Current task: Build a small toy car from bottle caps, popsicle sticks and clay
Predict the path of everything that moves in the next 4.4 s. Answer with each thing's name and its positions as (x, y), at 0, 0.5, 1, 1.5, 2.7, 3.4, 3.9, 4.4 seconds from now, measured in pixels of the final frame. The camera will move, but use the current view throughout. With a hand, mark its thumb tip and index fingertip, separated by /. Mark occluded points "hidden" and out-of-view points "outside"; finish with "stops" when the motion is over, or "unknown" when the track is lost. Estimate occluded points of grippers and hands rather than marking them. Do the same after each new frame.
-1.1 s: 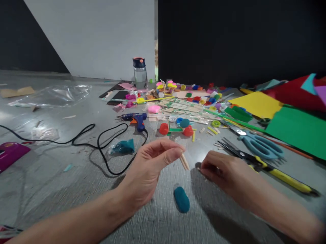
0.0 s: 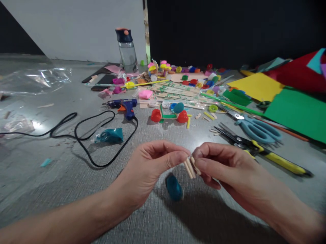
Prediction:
bundle of short wooden sticks: (190, 168) (190, 168) (190, 169) (190, 169) (184, 156) (191, 169) (191, 170) (190, 162)
single short wooden stick: (196, 165) (195, 167) (194, 167) (193, 168) (187, 155) (195, 168) (194, 168) (194, 160)
left hand: (190, 154)/(190, 156) (191, 154)/(191, 157) (190, 154)/(188, 157) (190, 154)/(188, 156) (183, 143)/(179, 144) (192, 154)/(190, 156) (192, 155)/(190, 158) (188, 151)/(187, 151)
right hand: (191, 160)/(196, 168) (188, 160)/(195, 168) (191, 162)/(196, 169) (190, 162)/(196, 172) (240, 137)/(241, 140) (195, 183)/(194, 166) (195, 186)/(195, 170) (193, 171)/(196, 175)

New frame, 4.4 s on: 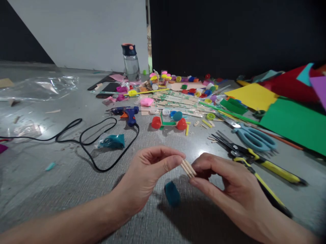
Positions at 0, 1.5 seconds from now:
bundle of short wooden sticks: (187, 169) (194, 165)
left hand: (185, 158)/(184, 158) (187, 159)/(179, 165)
right hand: (190, 177)/(193, 181) (204, 164)/(206, 181)

